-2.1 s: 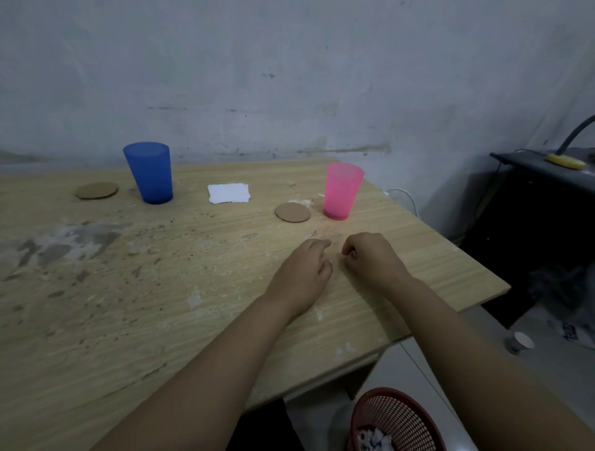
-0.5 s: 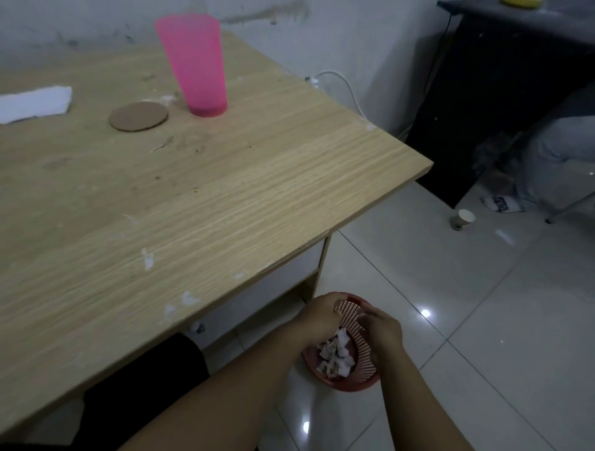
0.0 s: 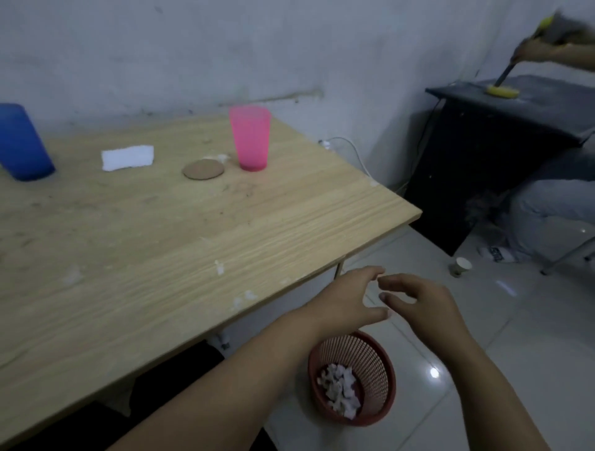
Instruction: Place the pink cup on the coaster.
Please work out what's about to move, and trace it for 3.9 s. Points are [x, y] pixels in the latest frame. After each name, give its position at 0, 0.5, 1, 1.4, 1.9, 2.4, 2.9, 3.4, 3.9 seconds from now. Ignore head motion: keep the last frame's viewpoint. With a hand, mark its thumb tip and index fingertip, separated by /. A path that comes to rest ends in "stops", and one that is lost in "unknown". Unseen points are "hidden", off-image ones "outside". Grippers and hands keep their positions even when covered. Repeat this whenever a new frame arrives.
pink plastic cup: [251, 138] [251, 138] [251, 138] [251, 138] [251, 138] [252, 133] [237, 124] [199, 130] [195, 143]
left hand: [391, 309]/[384, 263] [270, 190]/[263, 135] [191, 167]/[181, 127] [197, 170]/[188, 138] [216, 171]/[195, 139] [214, 171]/[182, 141] [207, 169]/[171, 128] [211, 177]/[170, 134] [196, 190]/[159, 145]
right hand: [380, 296]/[374, 281] [270, 182]/[262, 166] [184, 155]/[179, 140] [223, 133]/[215, 127] [247, 137]/[273, 122] [230, 149]/[268, 119] [216, 137]/[243, 118] [180, 147]/[201, 120] [175, 159]/[194, 131]

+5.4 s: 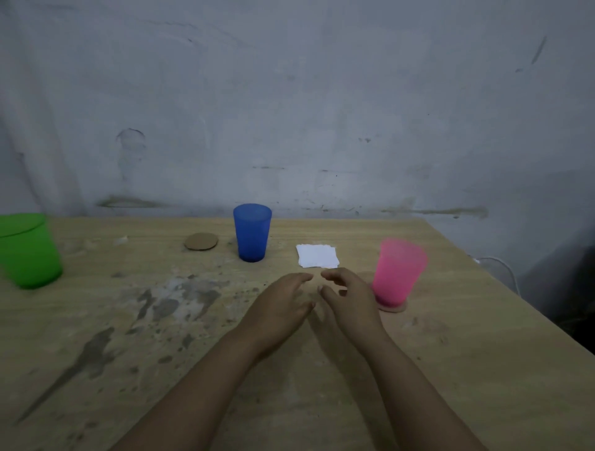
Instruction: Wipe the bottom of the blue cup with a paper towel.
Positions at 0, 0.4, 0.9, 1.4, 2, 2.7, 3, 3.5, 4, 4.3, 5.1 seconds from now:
blue plastic cup: [252, 232] [252, 232] [252, 232] [252, 232] [252, 232] [252, 232] [252, 232] [252, 232] [252, 232] [252, 227] [248, 209]
white paper towel: [318, 256] [318, 256] [315, 252] [315, 251] [317, 255] [320, 245] [321, 249] [318, 241] [293, 237] [290, 234] [276, 239]
left hand: [316, 296]/[314, 268] [305, 256]/[309, 244] [300, 261]/[304, 256] [300, 253]/[303, 255] [295, 250]/[300, 253] [304, 248]/[301, 230] [311, 246]/[310, 237] [301, 235]/[301, 239] [237, 222]/[221, 216] [266, 242]/[228, 212] [264, 222]/[239, 205]
right hand: [322, 287]/[319, 273] [320, 255]/[315, 244] [314, 265]/[308, 264] [314, 260]/[311, 257] [337, 251]/[333, 241] [335, 252]/[331, 236] [331, 250]/[325, 249] [318, 243]/[316, 236] [295, 243]/[299, 236] [295, 235]/[292, 229] [281, 235]/[266, 230]

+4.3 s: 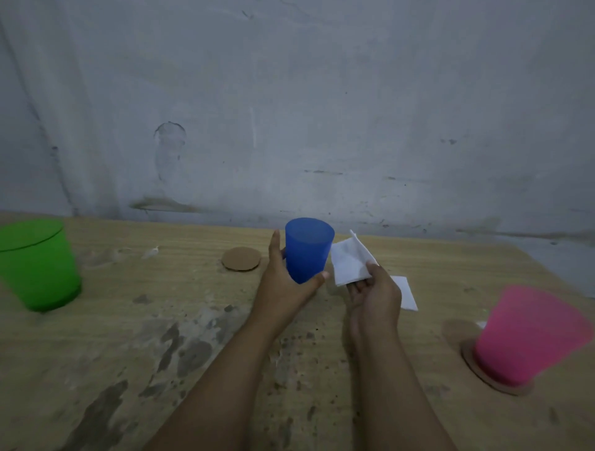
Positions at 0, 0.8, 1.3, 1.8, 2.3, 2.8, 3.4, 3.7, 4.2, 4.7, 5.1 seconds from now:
blue plastic cup: [308, 249] [306, 227] [298, 226] [294, 229] [294, 230] [302, 232] [296, 224] [294, 225] [294, 227] [281, 224] [300, 226]
white paper towel: [352, 259] [334, 264] [317, 275] [333, 261] [327, 263] [339, 254] [320, 272] [323, 275] [333, 260] [349, 259] [350, 260]
left hand: [326, 272]/[278, 227] [329, 248]/[293, 221] [316, 251]/[285, 223] [312, 252]/[280, 224] [313, 252]/[281, 228] [325, 253]/[290, 227] [317, 250]/[285, 227] [315, 248]/[281, 225] [316, 252]/[282, 226] [301, 244]/[269, 219] [311, 243]/[285, 216]
right hand: [362, 264]/[359, 256] [345, 262]/[324, 254] [332, 266]/[311, 258] [347, 262]/[331, 254] [344, 260]/[323, 255] [349, 258]/[330, 251] [333, 263]/[314, 259] [341, 268]/[325, 263] [350, 261]/[332, 253] [373, 261]/[362, 255] [362, 262]/[358, 255]

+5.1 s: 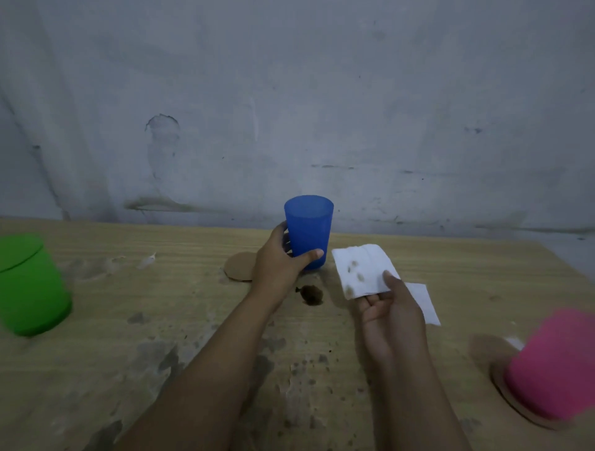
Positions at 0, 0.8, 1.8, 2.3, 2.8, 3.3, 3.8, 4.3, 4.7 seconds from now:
white paper towel: [364, 270] [334, 276] [306, 284] [309, 296] [311, 296] [314, 304] [310, 295] [319, 268] [365, 282]
left hand: [321, 250]/[292, 219] [284, 261]/[289, 255] [285, 288]/[288, 275] [282, 286]/[291, 287] [284, 288]/[296, 289] [285, 288]/[296, 287] [302, 276]/[301, 273] [321, 282]/[314, 259] [300, 274]/[299, 256]
right hand: [378, 272]/[373, 263] [347, 284]/[346, 265] [325, 293]/[319, 271] [336, 289]/[324, 284] [331, 276]/[326, 276] [323, 288]/[322, 279] [332, 281]/[327, 274] [320, 266]/[312, 269] [375, 271]/[378, 262]

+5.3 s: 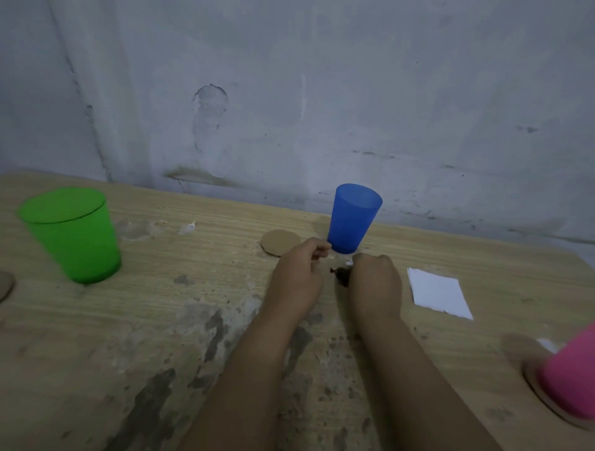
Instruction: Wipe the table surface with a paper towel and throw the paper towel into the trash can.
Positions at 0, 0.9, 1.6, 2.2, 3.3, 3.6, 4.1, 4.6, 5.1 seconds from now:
white paper towel: [351, 264] [341, 274] [345, 278] [344, 290] [345, 273] [329, 271] [352, 275] [351, 279] [350, 264]
left hand: [307, 268]/[330, 243] [303, 269]/[325, 248] [305, 272]/[328, 252] [305, 271]/[325, 252] [334, 281]/[323, 249] [344, 285]/[326, 254] [342, 255]/[356, 248] [352, 271]/[348, 277] [351, 267]/[344, 255]
right hand: [354, 264]/[355, 265] [336, 279]/[329, 278] [357, 279]/[343, 271] [348, 311]/[329, 292] [353, 273]/[340, 270] [334, 279]/[319, 275] [361, 274]/[351, 267] [358, 276]/[352, 267] [352, 264]/[347, 258]

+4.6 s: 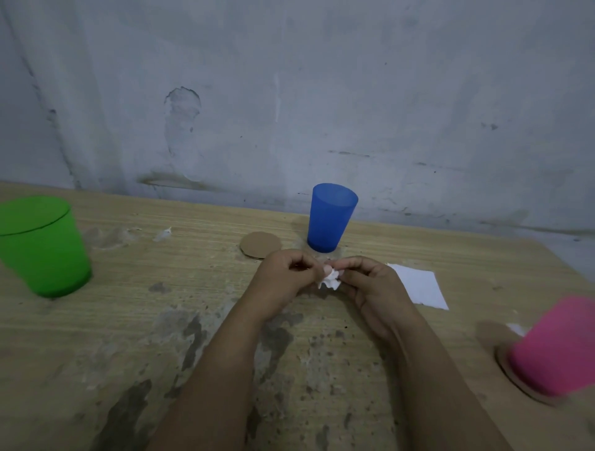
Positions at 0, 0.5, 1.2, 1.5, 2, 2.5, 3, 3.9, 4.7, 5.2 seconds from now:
white paper towel: [330, 277] [329, 262] [343, 254] [352, 265] [347, 277] [344, 276] hidden hidden hidden hidden
left hand: [331, 269]/[327, 275] [330, 265]/[322, 253] [313, 253]/[316, 235] [304, 256]/[317, 251] [331, 288]/[310, 248] [336, 293]/[306, 246] [338, 296]/[302, 245] [339, 296]/[300, 243] [334, 301]/[300, 243] [339, 303]/[301, 244]
right hand: [337, 273]/[330, 265] [330, 262]/[325, 256] [352, 257]/[344, 246] [352, 261]/[349, 251] [349, 277]/[336, 269] [346, 272]/[334, 271] [344, 269]/[334, 266] [333, 265]/[320, 268] [321, 282]/[308, 284] [347, 278]/[338, 278]

